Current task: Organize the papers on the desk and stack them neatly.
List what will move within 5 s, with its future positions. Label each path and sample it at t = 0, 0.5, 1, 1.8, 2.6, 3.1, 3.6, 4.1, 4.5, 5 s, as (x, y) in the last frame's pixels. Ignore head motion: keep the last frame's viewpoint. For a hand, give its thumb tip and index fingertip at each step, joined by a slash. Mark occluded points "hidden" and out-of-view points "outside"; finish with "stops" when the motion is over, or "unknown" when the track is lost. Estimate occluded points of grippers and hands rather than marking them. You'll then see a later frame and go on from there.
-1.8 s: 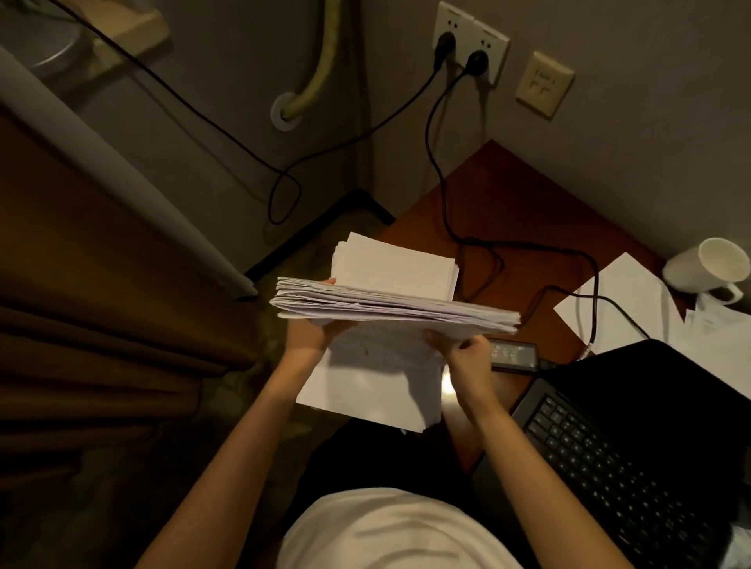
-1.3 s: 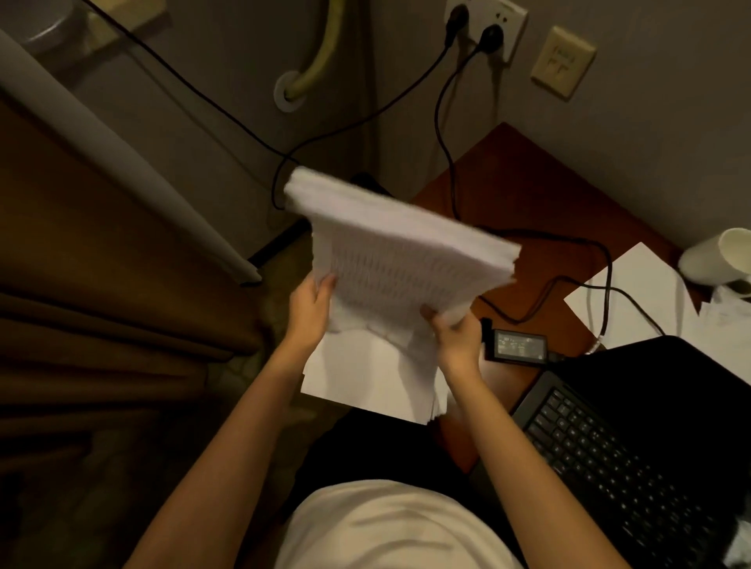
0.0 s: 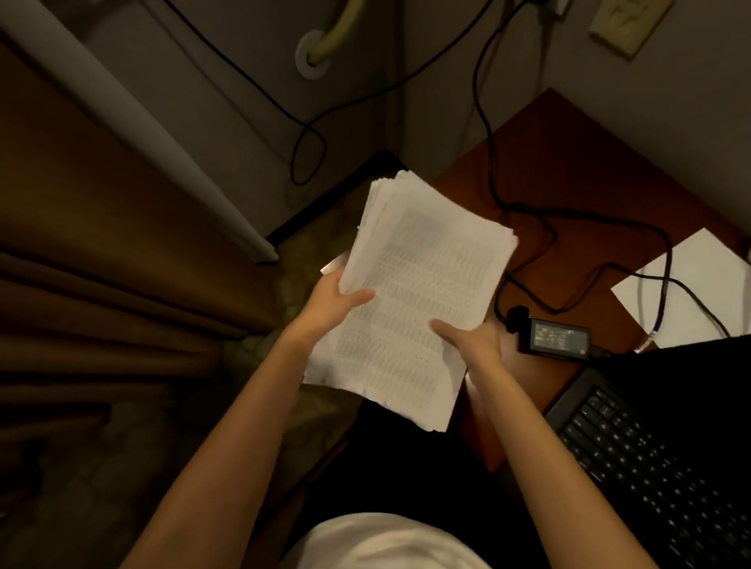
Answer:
thick stack of table-printed papers: (407, 299) (469, 262) (436, 323) (430, 336) (431, 326) (421, 318) (378, 354) (374, 347) (376, 342) (381, 333)
left hand: (374, 291)/(368, 264) (409, 251)/(384, 210) (369, 153)/(380, 156) (353, 153)/(340, 122) (398, 286)/(388, 268) (394, 257)/(387, 252) (284, 324)/(330, 325) (332, 335)/(332, 321) (325, 333)/(319, 307) (306, 293)/(297, 279)
right hand: (429, 322)/(448, 312) (487, 280)/(530, 272) (469, 313)/(515, 288) (467, 309)/(489, 306) (473, 319)/(485, 313) (464, 306)/(475, 292) (401, 341)/(414, 329) (487, 309)/(482, 314) (442, 295)/(476, 296) (459, 310)/(473, 294)

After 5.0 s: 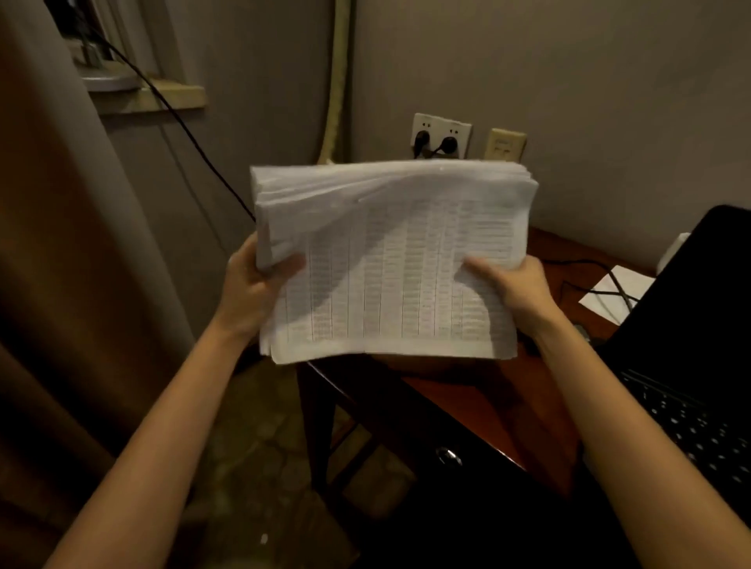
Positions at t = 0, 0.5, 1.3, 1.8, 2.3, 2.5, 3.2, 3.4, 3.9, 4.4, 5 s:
thick stack of table-printed papers: (393, 264) (427, 264) (402, 314) (367, 327) (415, 310) (418, 313) (460, 325) (460, 325) hidden hidden hidden
left hand: (300, 260)/(294, 233) (348, 276)/(335, 249) (332, 314)/(330, 317) (332, 363)/(336, 341) (393, 342)/(390, 327) (382, 330)/(361, 367) outside/(720, 456) outside outside outside outside
right hand: (463, 261)/(471, 249) (489, 288)/(515, 273) (457, 314)/(462, 305) (422, 298)/(456, 288) (467, 329)/(462, 320) (464, 338)/(458, 331) outside/(728, 472) outside outside outside outside

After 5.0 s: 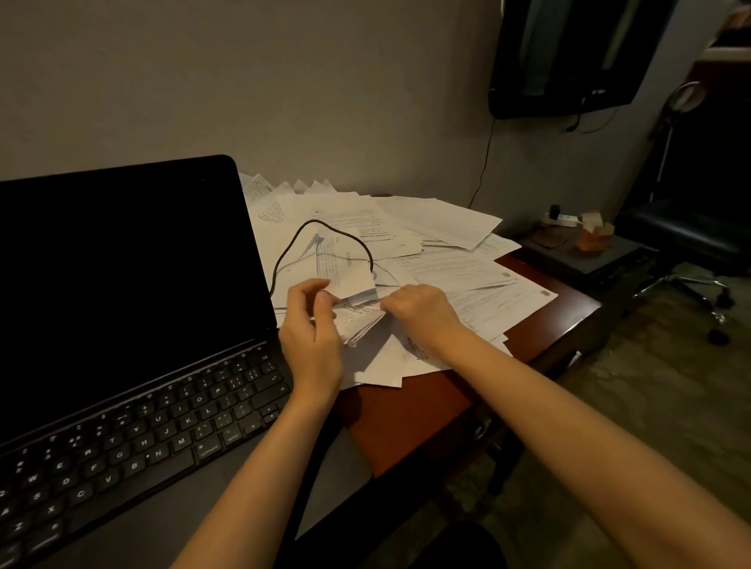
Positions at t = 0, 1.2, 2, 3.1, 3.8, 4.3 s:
bundle of printed text documents: (366, 319) (429, 359) (459, 343) (382, 313) (409, 343) (413, 369)
printed document with QR code: (499, 305) (499, 305) (499, 305) (489, 287) (504, 278) (416, 339)
left hand: (320, 293)/(329, 283) (407, 315)/(414, 285) (408, 336)/(410, 328) (340, 336)/(337, 320) (355, 359)/(367, 345) (363, 346)/(375, 337)
right hand: (408, 328)/(399, 327) (397, 337)/(370, 337) (511, 335)/(508, 318) (525, 305)/(520, 306) (564, 254)/(546, 240) (366, 389)/(360, 382)

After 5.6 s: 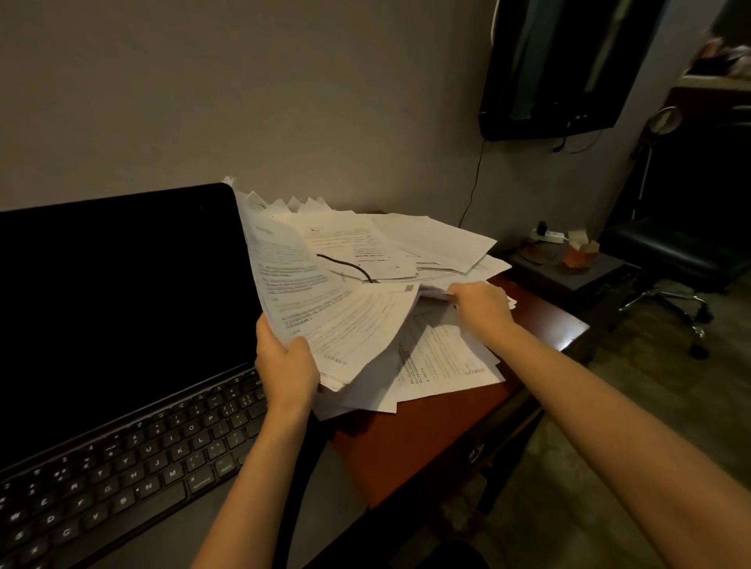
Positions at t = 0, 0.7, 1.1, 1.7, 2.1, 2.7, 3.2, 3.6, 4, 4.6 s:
bundle of printed text documents: (323, 305) (347, 322) (347, 345) (375, 361) (430, 407) (436, 455) (432, 427) (435, 414) (450, 389) (486, 244)
printed document with QR code: (323, 303) (346, 321) (346, 345) (373, 362) (429, 407) (436, 454) hidden hidden hidden hidden
few loose printed sheets: (452, 291) (452, 238) (355, 294) (369, 312) (363, 340) (413, 347) (508, 368) (457, 394) (461, 386) (510, 228)
left hand: (293, 338)/(280, 303) (326, 357)/(316, 313) (317, 359)/(316, 340) (314, 319)/(318, 307) (316, 360)/(321, 361) (369, 386)/(376, 374) (358, 394)/(366, 396) (356, 334)/(390, 377) (391, 396)/(396, 362) (416, 316)/(405, 285)
right hand: (459, 298)/(450, 292) (535, 150)/(515, 161) (441, 300)/(431, 290) (502, 333)/(492, 321) (516, 351)/(494, 335) (520, 357)/(507, 359) (568, 386)/(545, 377) (427, 454)/(417, 425) (509, 408)/(522, 411) (539, 315)/(559, 294)

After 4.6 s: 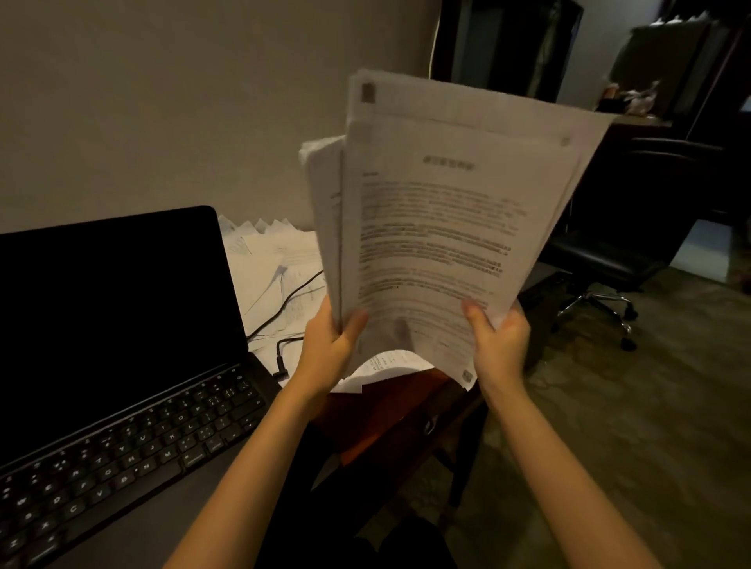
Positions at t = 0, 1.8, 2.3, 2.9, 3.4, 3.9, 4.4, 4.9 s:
bundle of printed text documents: (422, 246) hidden hidden (362, 319) (374, 367) (372, 390) (387, 337) (399, 265)
few loose printed sheets: (440, 235) hidden hidden (360, 314) (374, 364) hidden hidden hidden
printed contract sheets: (393, 366) (384, 343) (403, 353) (435, 355) (482, 359) (384, 385) (397, 330) (411, 256)
right hand: (465, 299)/(479, 282) (416, 342)/(402, 326) (414, 392)/(419, 364) (469, 392)/(466, 384) (469, 325)/(470, 324) (353, 354)/(343, 360) (442, 340)/(443, 343) (440, 284)/(450, 275)

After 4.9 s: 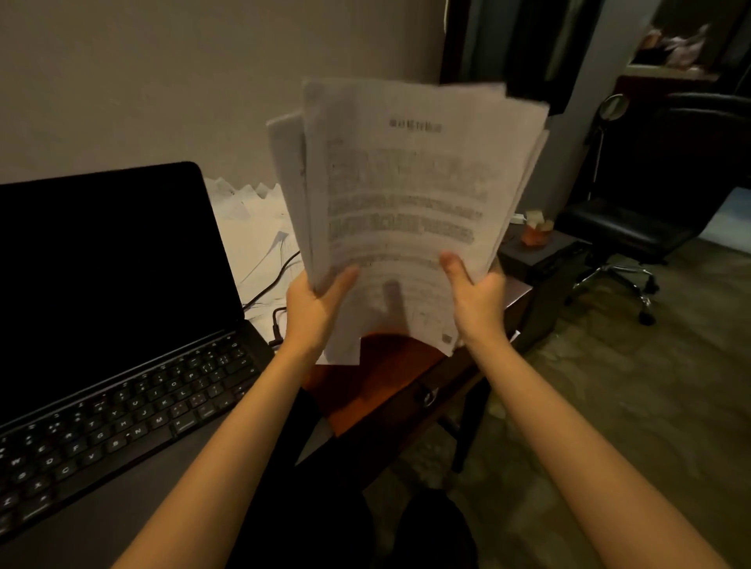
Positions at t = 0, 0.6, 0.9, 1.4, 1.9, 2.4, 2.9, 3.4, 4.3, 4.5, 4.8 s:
bundle of printed text documents: (399, 229) (366, 201) (318, 143) (106, 10) (84, 102) (83, 124) (213, 151) (246, 222) (302, 265) (310, 280) (336, 289)
printed contract sheets: (411, 217) (367, 199) (318, 141) (105, 8) (83, 100) (82, 122) (212, 150) (244, 220) (300, 264) (305, 277) hidden
blank white sheet: hidden hidden hidden (232, 219) (232, 219) (222, 245) (310, 192) (340, 210) (336, 136) (333, 173) (320, 233)
left hand: (354, 264)/(349, 253) (330, 243)/(331, 240) (292, 171)/(290, 171) (106, 29)/(86, 63) (98, 118)/(89, 140) (97, 135)/(83, 151) (222, 157)/(202, 184) (252, 229)/(242, 248) (311, 280)/(300, 293) (313, 282)/(311, 294) (292, 271)/(311, 298)
right hand: (444, 250)/(456, 241) (397, 235)/(400, 226) (397, 159)/(383, 169) (324, 161)/(319, 174) (268, 240)/(283, 253) (250, 232)/(261, 231) (331, 206)/(331, 213) (371, 250)/(374, 255) (364, 190)/(361, 193) (370, 230)/(365, 230) (382, 278)/(377, 279)

